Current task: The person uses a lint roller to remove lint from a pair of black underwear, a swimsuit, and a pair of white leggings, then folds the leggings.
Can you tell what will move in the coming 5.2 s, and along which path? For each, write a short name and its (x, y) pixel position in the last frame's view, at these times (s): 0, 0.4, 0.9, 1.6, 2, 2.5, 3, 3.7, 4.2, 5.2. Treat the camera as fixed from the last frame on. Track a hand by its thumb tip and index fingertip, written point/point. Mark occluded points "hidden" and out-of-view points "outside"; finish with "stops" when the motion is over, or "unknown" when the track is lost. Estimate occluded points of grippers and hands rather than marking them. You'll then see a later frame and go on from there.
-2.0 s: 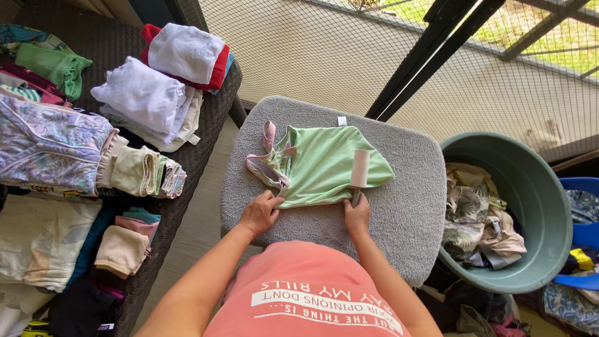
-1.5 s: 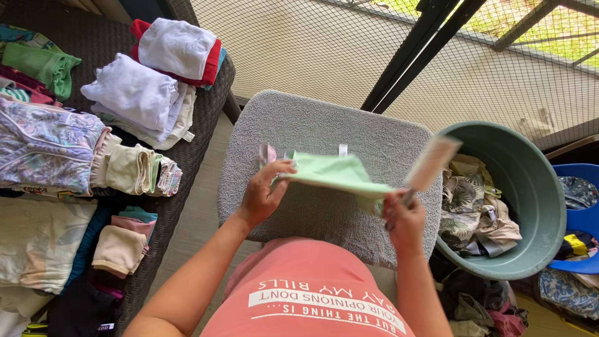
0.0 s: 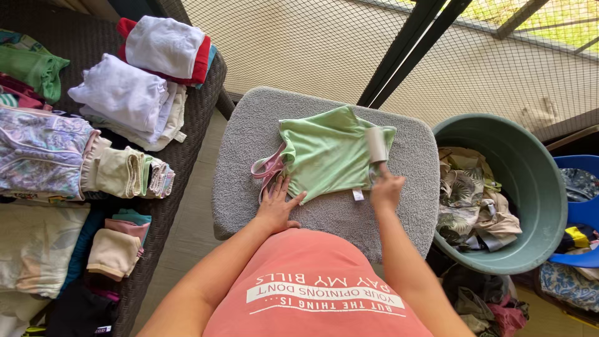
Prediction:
green striped swimsuit with pink straps: (328, 154) (333, 154) (331, 155) (335, 155) (334, 156) (327, 156) (334, 156) (348, 152) (365, 176) (348, 160)
white lint roller with gray handle: (378, 152) (306, 171) (346, 135) (313, 142) (378, 127) (390, 156) (359, 182) (390, 195) stops
left hand: (299, 229)/(306, 193) (299, 229)/(307, 195) (297, 229)/(306, 195) (297, 229)/(306, 196) (294, 221)/(302, 196) (293, 200)/(296, 196) (292, 192)/(293, 192) (330, 166)/(334, 149) (367, 228)/(373, 226) (263, 146)/(265, 150)
right hand: (380, 177)/(381, 167) (324, 197)/(317, 184) (354, 162)/(352, 155) (330, 163)/(326, 156) (374, 152)/(377, 143) (391, 179)/(394, 168) (369, 209)/(366, 196) (338, 215)/(341, 197) (358, 157)/(353, 148) (464, 170)/(465, 158)

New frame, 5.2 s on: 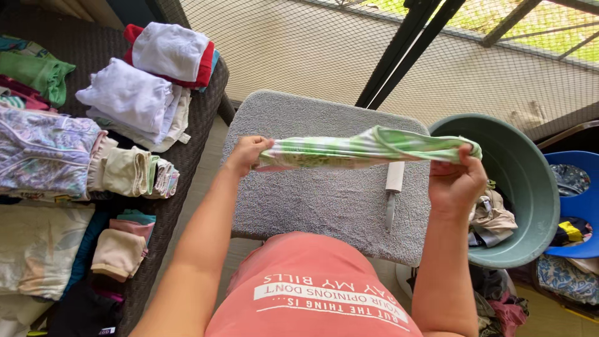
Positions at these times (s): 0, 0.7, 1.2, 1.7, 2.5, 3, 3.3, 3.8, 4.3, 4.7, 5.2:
green striped swimsuit with pink straps: (356, 151) (297, 158) (288, 162) (293, 162) (357, 172) (284, 165) (246, 160) (248, 143) (312, 150) (316, 135) (316, 148)
left hand: (271, 140)/(273, 144) (256, 162)/(245, 150) (265, 173)/(240, 145) (269, 160)/(257, 146) (308, 148)/(313, 149) (236, 100)/(232, 83) (237, 128)/(236, 97) (195, 116)/(177, 96) (240, 84)/(227, 59) (277, 158)/(271, 152) (278, 178)/(274, 181)
right hand: (467, 156)/(468, 145) (339, 194)/(346, 185) (311, 160)/(341, 131) (307, 162)/(311, 157) (393, 154)/(408, 136) (371, 206)/(372, 199) (340, 182)/(335, 163) (307, 184)/(307, 179) (407, 142)/(409, 148) (351, 180)/(354, 180) (345, 187)/(347, 188)

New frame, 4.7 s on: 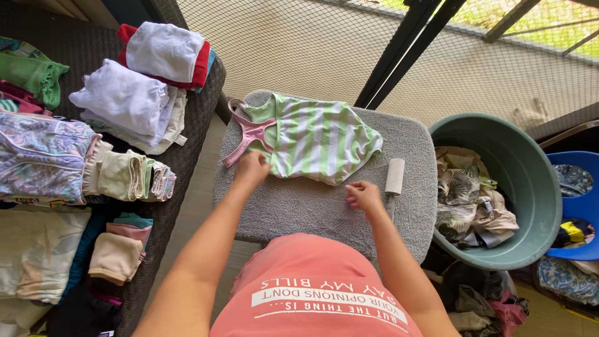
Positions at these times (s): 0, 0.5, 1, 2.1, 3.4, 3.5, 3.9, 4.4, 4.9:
green striped swimsuit with pink straps: (312, 139) (311, 153) stops
white lint roller with gray handle: (393, 187) (393, 187) (404, 175) (366, 119) (301, 124) (297, 167) (368, 114) (384, 168) (303, 171)
left hand: (271, 163)/(265, 157) (273, 184)/(269, 186) (316, 239)/(328, 200) (315, 245)/(327, 207) (300, 239)/(305, 201) (298, 237)/(306, 200) (300, 238)/(305, 199) (304, 236)/(302, 198) (282, 226)/(276, 188)
right hand: (347, 185)/(350, 185) (341, 193)/(343, 194) (394, 204)/(401, 189) (374, 140)/(370, 131) (320, 143)/(317, 144) (321, 186)/(314, 180) (374, 143)/(372, 134) (387, 196)/(388, 186) (321, 183)/(315, 176)

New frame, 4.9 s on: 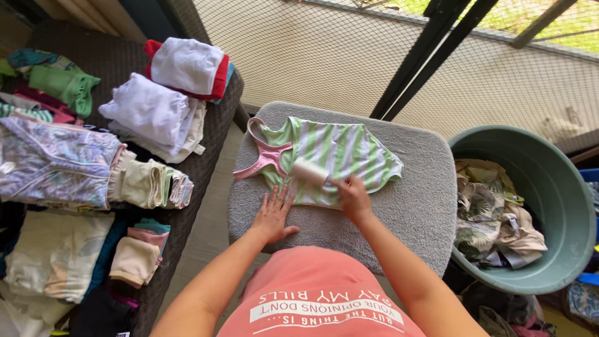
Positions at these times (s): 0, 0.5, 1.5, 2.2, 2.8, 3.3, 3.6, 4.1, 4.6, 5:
green striped swimsuit with pink straps: (326, 161) (327, 157) (320, 164) (345, 206) (359, 155) (349, 158) (355, 161) (352, 159) (348, 158) (346, 156)
white lint roller with gray handle: (318, 175) (281, 163) (349, 161) (403, 174) (369, 173) (427, 164) (373, 175) (327, 171) (402, 126) (349, 130)
left hand: (297, 229)/(291, 191) (299, 229)/(295, 193) (284, 202)/(289, 192) (301, 185)/(303, 180) (338, 204)/(339, 172) (325, 233)/(333, 198) (324, 235)/(333, 200) (301, 178)/(290, 147) (303, 188)/(292, 148) (302, 186)/(292, 147)
right hand: (337, 187)/(331, 180) (310, 172)/(299, 167) (360, 181)/(360, 183) (400, 207)/(401, 203) (370, 201)/(370, 186) (418, 191)/(423, 182) (383, 204)/(378, 190) (341, 198)/(336, 184) (401, 158)/(403, 147) (362, 159)/(358, 146)

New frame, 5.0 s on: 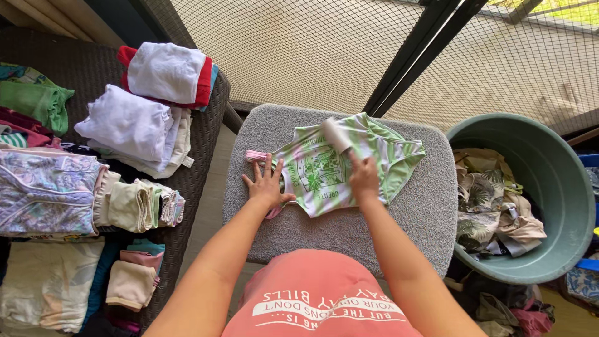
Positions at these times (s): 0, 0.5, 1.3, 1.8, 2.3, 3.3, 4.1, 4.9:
green striped swimsuit with pink straps: (339, 166) (338, 173) (345, 173) (348, 127) (321, 184) (320, 182) (322, 189) (316, 190)
white lint roller with gray handle: (341, 141) (429, 184) (428, 192) (428, 192) (428, 192) (424, 183) (425, 193) (425, 193)
left hand: (295, 201)/(282, 159) (306, 146)/(289, 134) (308, 162)/(306, 173) (309, 97)/(309, 101) (281, 226)/(284, 218) (317, 235)/(322, 204) (288, 168)/(290, 166) (340, 225)/(352, 197)
right hand: (356, 165)/(351, 152) (427, 203)/(432, 198) (362, 142)/(362, 132) (396, 111)/(402, 108) (362, 220)/(356, 217) (409, 191)/(410, 177) (365, 176)/(364, 171) (384, 182)/(403, 163)

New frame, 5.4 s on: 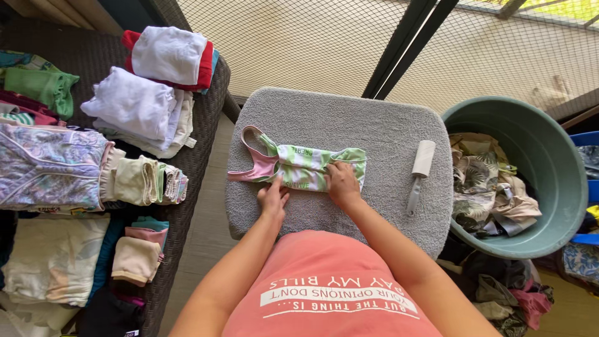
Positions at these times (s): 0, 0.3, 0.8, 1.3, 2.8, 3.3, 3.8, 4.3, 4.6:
green striped swimsuit with pink straps: (304, 168) (309, 165) (341, 169) (346, 169) (317, 217) (152, 280) (49, 226) (121, 95) (118, 108)
left hand: (280, 177)/(277, 182) (286, 149)/(279, 153) (337, 208)/(354, 173) (338, 184)/(333, 153) (311, 219)/(314, 209) (147, 293)/(135, 279) (50, 239)/(40, 223) (128, 103)/(124, 103) (149, 124)/(120, 124)
right hand: (326, 177)/(328, 165) (328, 178)/(329, 164) (385, 151)/(359, 153) (379, 152)/(387, 138) (364, 183)/(361, 175) (271, 212)/(264, 208) (221, 226)/(211, 221) (263, 217)/(263, 208) (294, 216)/(295, 207)

